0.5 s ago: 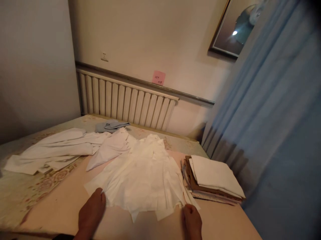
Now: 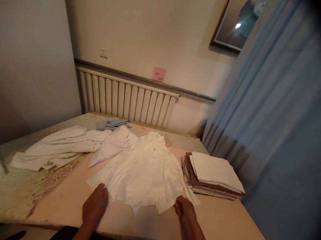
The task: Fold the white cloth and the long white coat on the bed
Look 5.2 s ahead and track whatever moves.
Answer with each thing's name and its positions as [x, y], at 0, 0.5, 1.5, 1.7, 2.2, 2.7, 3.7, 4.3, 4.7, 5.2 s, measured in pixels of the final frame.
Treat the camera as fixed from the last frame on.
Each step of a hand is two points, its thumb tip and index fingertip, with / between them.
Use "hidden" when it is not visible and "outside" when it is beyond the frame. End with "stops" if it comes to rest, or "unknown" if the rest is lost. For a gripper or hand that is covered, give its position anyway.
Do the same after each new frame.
right hand: [177, 196]/[179, 202] [177, 194]/[181, 198] [165, 190]/[162, 188] [173, 195]/[170, 194] [176, 199]/[175, 201] [194, 195]/[192, 193] [185, 211]/[184, 213] [196, 196]/[195, 198] [200, 166]/[200, 169] [152, 193]/[149, 185]

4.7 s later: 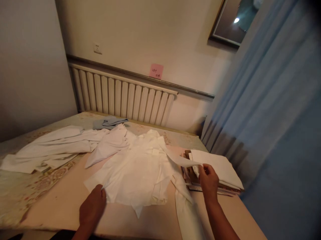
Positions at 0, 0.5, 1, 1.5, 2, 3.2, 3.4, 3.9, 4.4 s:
left hand: [104, 188]/[103, 194] [104, 188]/[103, 194] [104, 188]/[103, 193] [104, 188]/[103, 194] [104, 188]/[103, 193] [104, 189]/[103, 193] [104, 189]/[103, 193] [101, 192]/[100, 195] [100, 194]/[99, 197]
right hand: [200, 165]/[200, 167] [151, 194]/[147, 185] [193, 195]/[190, 191] [189, 199]/[191, 197] [189, 204]/[188, 203] [188, 204]/[188, 204] [189, 205]/[188, 204] [189, 204]/[188, 203] [168, 197]/[167, 201]

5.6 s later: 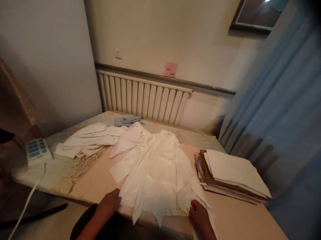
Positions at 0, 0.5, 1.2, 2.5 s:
white long-sleeved shirt: [159, 175] [154, 172] [153, 160] [151, 160]
left hand: [118, 197]/[120, 197] [132, 171]/[131, 172] [135, 167]/[136, 166] [133, 166]/[136, 165]
right hand: [191, 207]/[192, 211] [177, 177]/[175, 178] [135, 148]/[135, 148] [133, 151]/[132, 151]

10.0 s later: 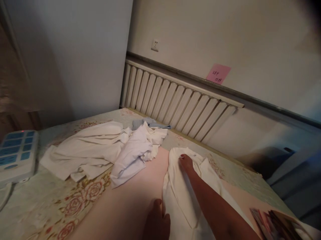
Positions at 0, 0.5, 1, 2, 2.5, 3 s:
white long-sleeved shirt: [193, 198] [194, 196] [191, 195] [191, 200] [200, 220] outside
left hand: [162, 218]/[163, 206] [162, 217]/[164, 207] [158, 218]/[156, 203] [156, 214]/[155, 201] [157, 217]/[156, 206] outside
right hand: [179, 157]/[181, 156] [172, 149]/[173, 148] unknown

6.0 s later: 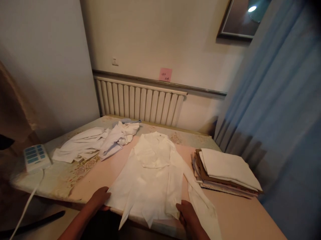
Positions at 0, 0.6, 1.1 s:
right hand: [175, 205]/[177, 209] [181, 202]/[180, 201] [173, 207]/[170, 205]

